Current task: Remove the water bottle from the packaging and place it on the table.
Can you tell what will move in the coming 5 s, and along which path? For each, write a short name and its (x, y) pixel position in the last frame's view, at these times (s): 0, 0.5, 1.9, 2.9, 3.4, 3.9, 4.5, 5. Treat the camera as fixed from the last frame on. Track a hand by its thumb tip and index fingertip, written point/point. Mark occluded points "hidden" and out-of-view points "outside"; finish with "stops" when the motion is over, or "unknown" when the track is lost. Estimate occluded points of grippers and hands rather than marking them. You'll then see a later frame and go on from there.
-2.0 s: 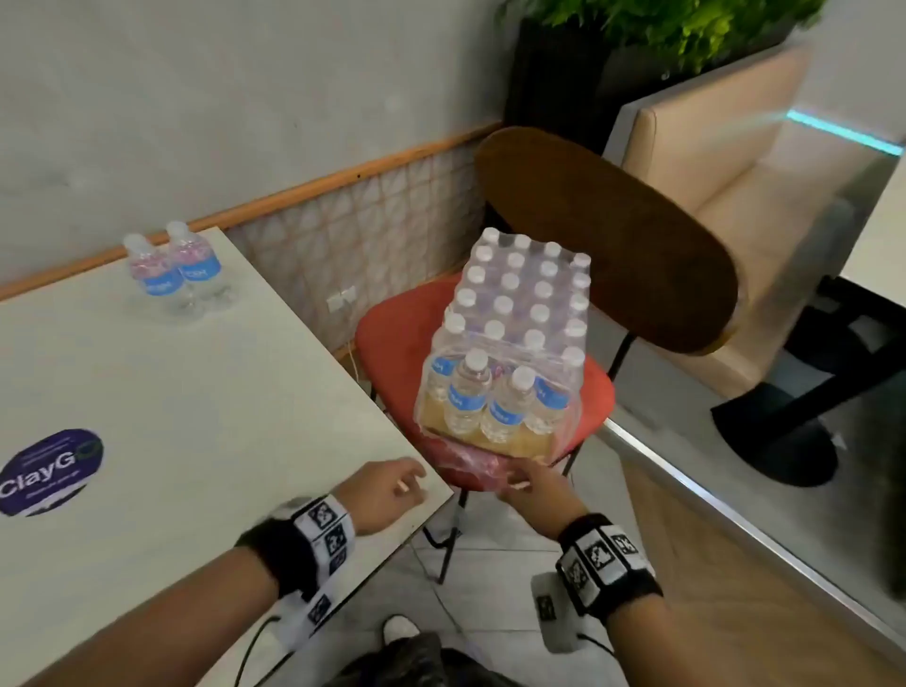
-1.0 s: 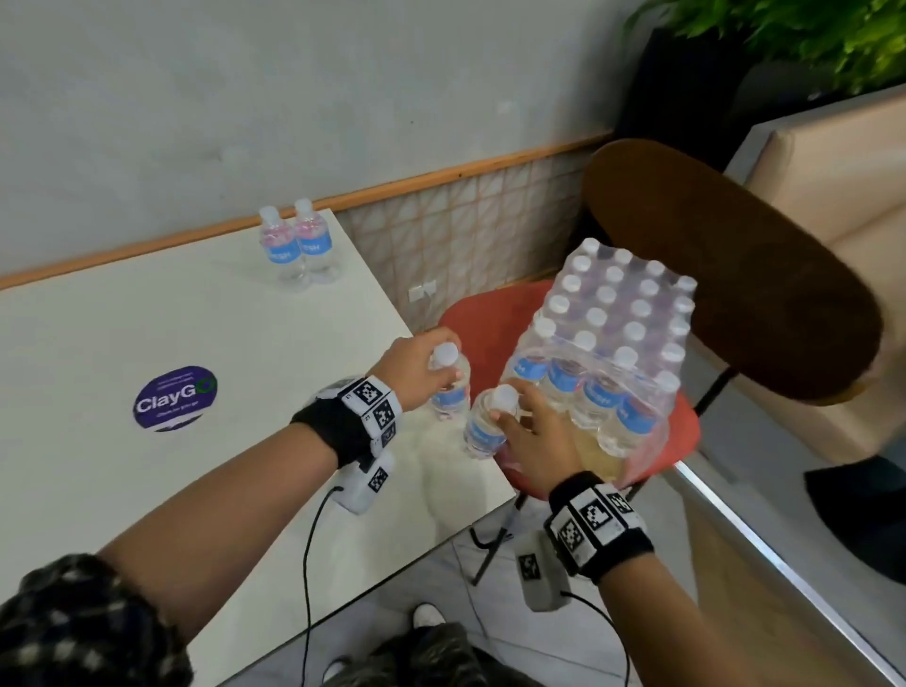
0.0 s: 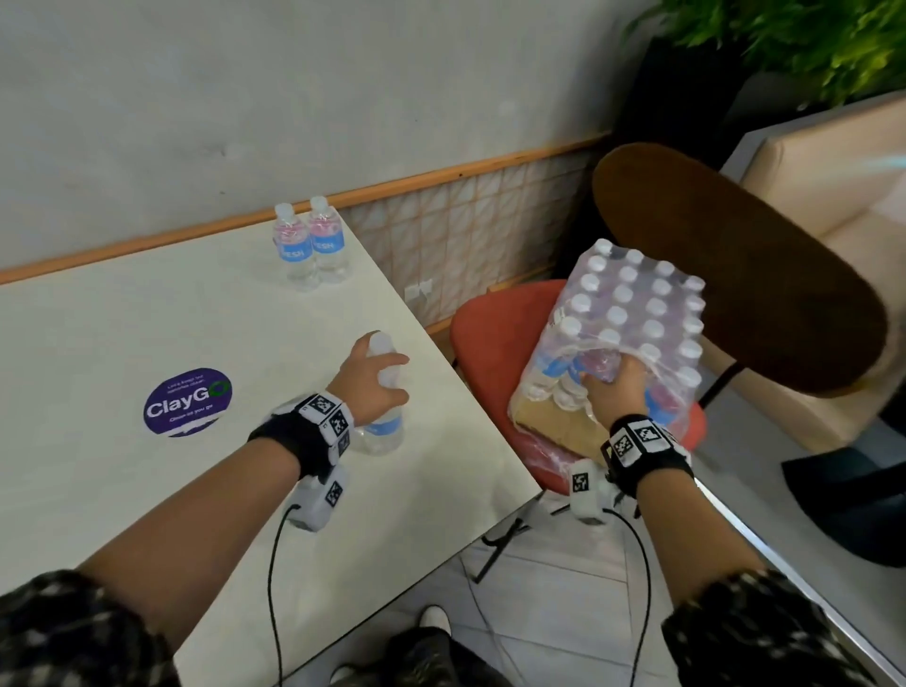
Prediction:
small water bottle: (382, 421) (373, 425) (373, 425) (373, 425) (373, 425) hidden hidden (349, 398)
small water bottle: (600, 371) (581, 392) (399, 405) (397, 394) stops
small water bottle: hidden hidden (541, 401) (415, 438) (415, 438) (415, 438) (415, 438) (357, 456)
small water bottle: hidden hidden hidden (618, 371) (456, 419) (440, 405) stops
small water bottle: hidden hidden hidden hidden (645, 410) (648, 405) (558, 434) (431, 448)
left hand: (405, 395)/(408, 362) (396, 399)/(407, 359) (416, 379)/(413, 367) (413, 383)/(406, 368) (414, 382)/(409, 366) (414, 372)/(406, 365) (398, 396)/(389, 359) (380, 463)/(382, 426)
right hand: (587, 376)/(606, 360) (569, 381)/(585, 366) (538, 400)/(548, 377) (589, 366)/(609, 381) (435, 437)/(455, 406) (601, 406)/(645, 405) (535, 449)/(551, 421) (428, 486)/(473, 395)

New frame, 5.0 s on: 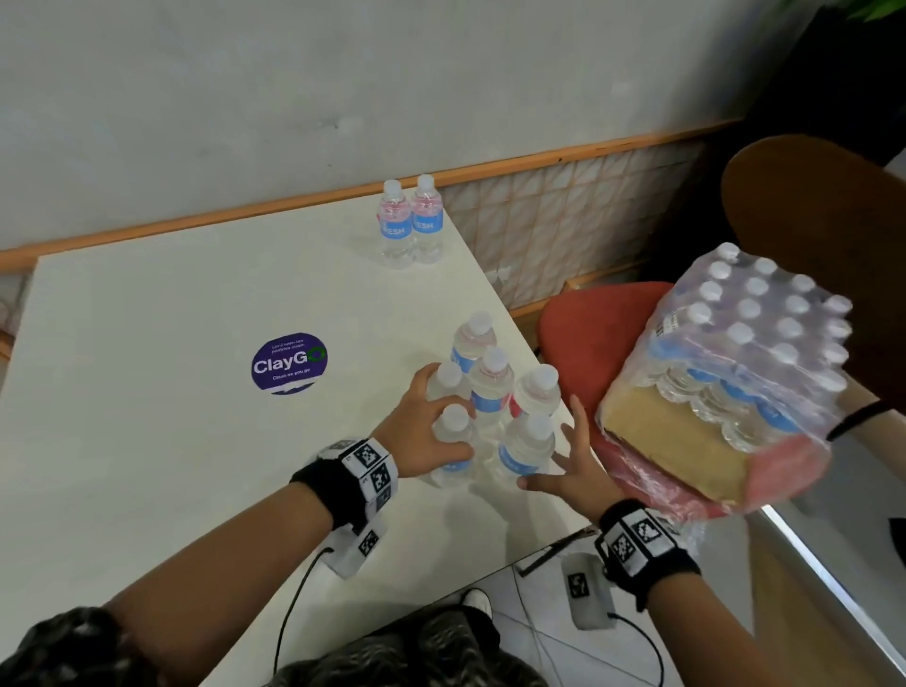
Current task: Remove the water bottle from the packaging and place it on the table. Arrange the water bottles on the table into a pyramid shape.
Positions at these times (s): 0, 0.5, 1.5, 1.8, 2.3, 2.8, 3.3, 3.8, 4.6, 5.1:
small water bottle: (471, 347) (471, 347) (471, 347) (471, 347) (471, 347) (471, 347) (337, 357) (249, 360) (219, 351) (219, 351)
small water bottle: (447, 385) (353, 379) (142, 353) (140, 354) (141, 356) (120, 355) stops
small water bottle: (490, 387) (490, 387) (174, 347) (138, 327) stops
small water bottle: (452, 445) (344, 437) (90, 406) (99, 420) (67, 407) stops
small water bottle: (535, 397) (449, 385) (310, 338) (310, 338) (257, 335) (241, 316) (263, 334) (236, 307) stops
small water bottle: (524, 448) (428, 432) (168, 385) (160, 383) (161, 382) (154, 382) (146, 382) (138, 383) stops
left hand: (470, 454)/(475, 417) (366, 444)/(381, 411) (172, 391)/(147, 355) (184, 363)/(141, 319) (186, 360)/(142, 320) (245, 320)/(228, 274) (246, 297)/(248, 278) (158, 344)/(145, 313) (287, 330)/(293, 322) (628, 413)/(648, 389)
right hand: (515, 485)/(568, 398) (413, 469)/(462, 382) (198, 427)/(242, 353) (248, 423)/(268, 392) (263, 367)/(289, 337) (441, 379)/(500, 374) (304, 380)/(342, 354) (232, 403)/(280, 320) (363, 414)/(358, 382) (667, 439)/(678, 411)

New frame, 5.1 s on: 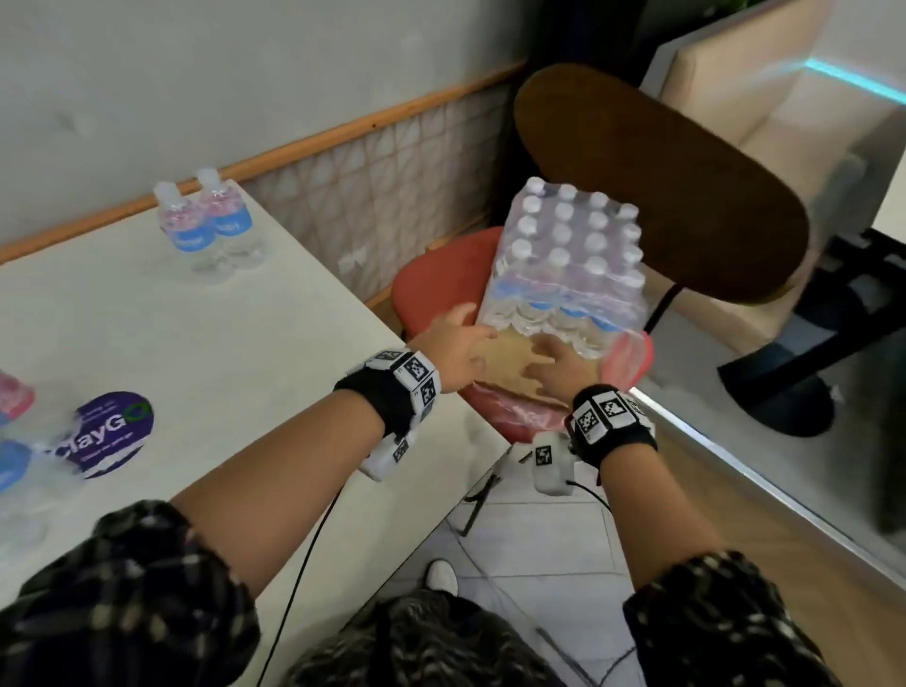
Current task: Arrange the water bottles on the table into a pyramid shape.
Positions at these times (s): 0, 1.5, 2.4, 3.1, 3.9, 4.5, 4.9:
small water bottle: hidden (474, 333) (134, 466) outside outside stops
small water bottle: hidden (567, 318) (260, 430) (71, 421) (65, 427) stops
left hand: (481, 361)/(494, 332) (478, 324)/(464, 310) (150, 445)/(135, 431) outside (264, 440)/(269, 419) (505, 345)/(520, 289) (529, 338)/(521, 292)
right hand: (524, 372)/(528, 343) (554, 324)/(559, 330) (238, 465)/(261, 411) (55, 469)/(86, 415) (335, 429)/(338, 410) (569, 346)/(588, 343) (586, 351)/(588, 340)

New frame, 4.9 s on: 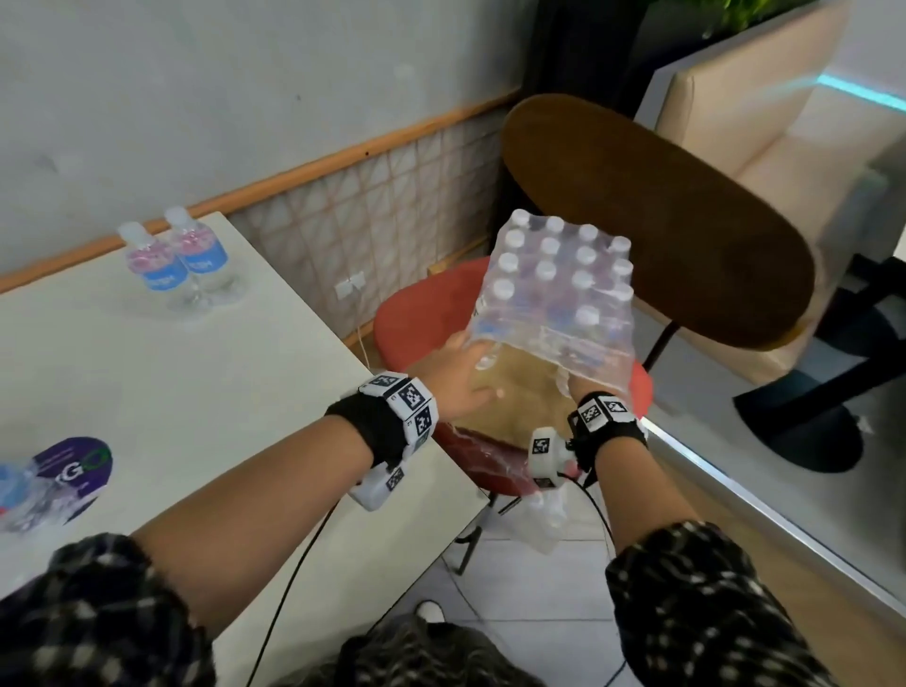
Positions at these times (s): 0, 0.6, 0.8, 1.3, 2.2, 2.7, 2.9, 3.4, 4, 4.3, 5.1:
small water bottle: hidden (470, 366) (463, 369) (445, 392) outside hidden hidden outside outside outside outside
small water bottle: hidden hidden hidden (495, 351) outside outside outside outside outside outside outside
left hand: (501, 390)/(495, 337) (486, 366)/(473, 354) (478, 370)/(464, 360) (466, 383)/(456, 371) (107, 546)/(146, 503) outside outside outside outside outside outside
right hand: (569, 398)/(573, 385) (507, 323)/(511, 322) (499, 336)/(520, 335) (484, 352)/(516, 354) (184, 500)/(198, 457) (77, 632)/(140, 477) (65, 622)/(91, 482) (118, 547)/(94, 492) (99, 580)/(167, 503) (80, 586)/(138, 500) outside

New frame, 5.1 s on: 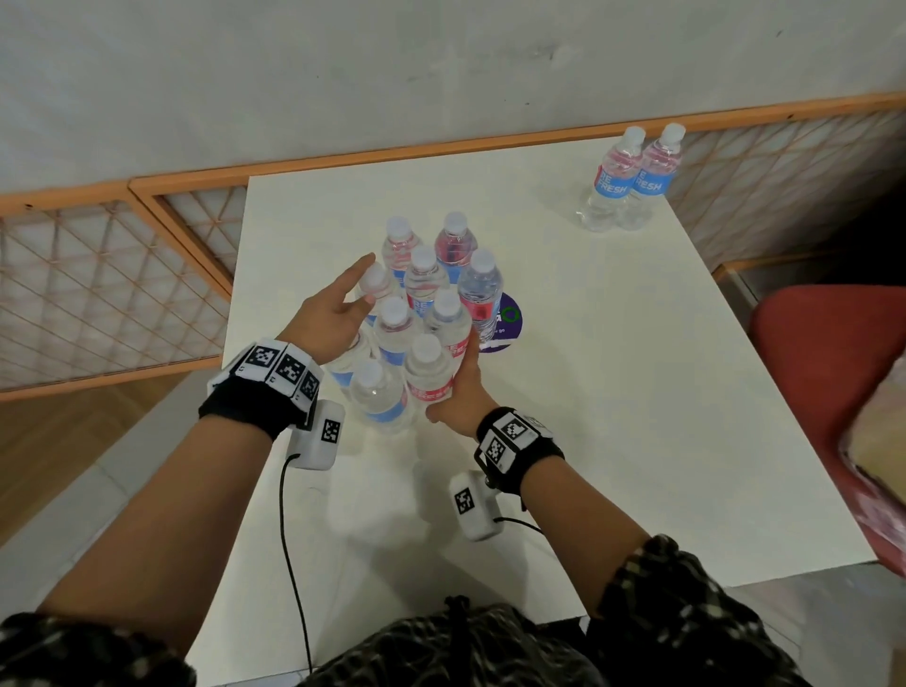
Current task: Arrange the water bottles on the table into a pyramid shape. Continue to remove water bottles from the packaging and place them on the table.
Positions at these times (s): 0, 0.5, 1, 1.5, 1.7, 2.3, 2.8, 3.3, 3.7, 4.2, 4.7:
small water bottle: (345, 365) (343, 360) (335, 352) (326, 344) (326, 344) hidden hidden hidden hidden hidden hidden
small water bottle: (480, 295) (480, 295) (470, 295) (463, 302) stops
small water bottle: (449, 323) (427, 323) stops
small water bottle: (429, 371) (401, 368) stops
left hand: (372, 292)/(371, 254) (367, 291)/(361, 258) (413, 361)/(407, 284) (465, 330)/(457, 264) (591, 372)/(588, 340) outside outside outside outside outside outside
right hand: (411, 409)/(462, 324) (383, 403)/(448, 326) (448, 352)/(488, 285) (529, 358)/(549, 301) (646, 418)/(636, 386) outside outside outside outside outside outside

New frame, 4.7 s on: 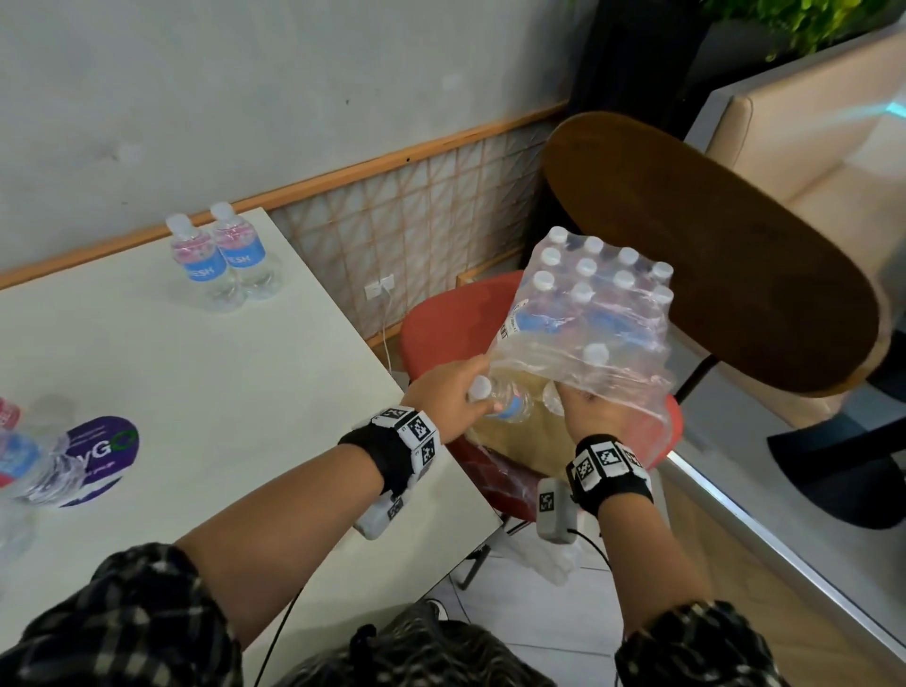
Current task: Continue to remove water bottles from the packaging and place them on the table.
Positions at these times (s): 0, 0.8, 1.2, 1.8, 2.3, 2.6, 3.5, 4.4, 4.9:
small water bottle: (500, 399) (323, 412) (321, 443) (331, 432) (327, 437) (331, 434) hidden hidden (333, 407)
small water bottle: (583, 375) (375, 416) (363, 421) (373, 411) (370, 407) (372, 402) (373, 401) (373, 405) (370, 395)
small water bottle: hidden hidden hidden (575, 329) (469, 425) (403, 450) (330, 478) stops
small water bottle: hidden hidden hidden hidden hidden hidden hidden (488, 422) (366, 462)
left hand: (502, 403)/(483, 385) (336, 396)/(318, 379) (379, 393)/(371, 382) (392, 388)/(375, 374) (388, 396)/(381, 370) (382, 391)/(389, 361) (384, 378)/(384, 356) (386, 386)/(384, 356) (359, 413)/(340, 357)
right hand: (564, 388)/(574, 379) (353, 439)/(376, 403) (456, 424)/(459, 410) (558, 383)/(569, 369) (437, 425)/(448, 408) (362, 465)/(376, 437) (549, 356)/(556, 339) (482, 417)/(510, 385) (368, 492)/(393, 410)

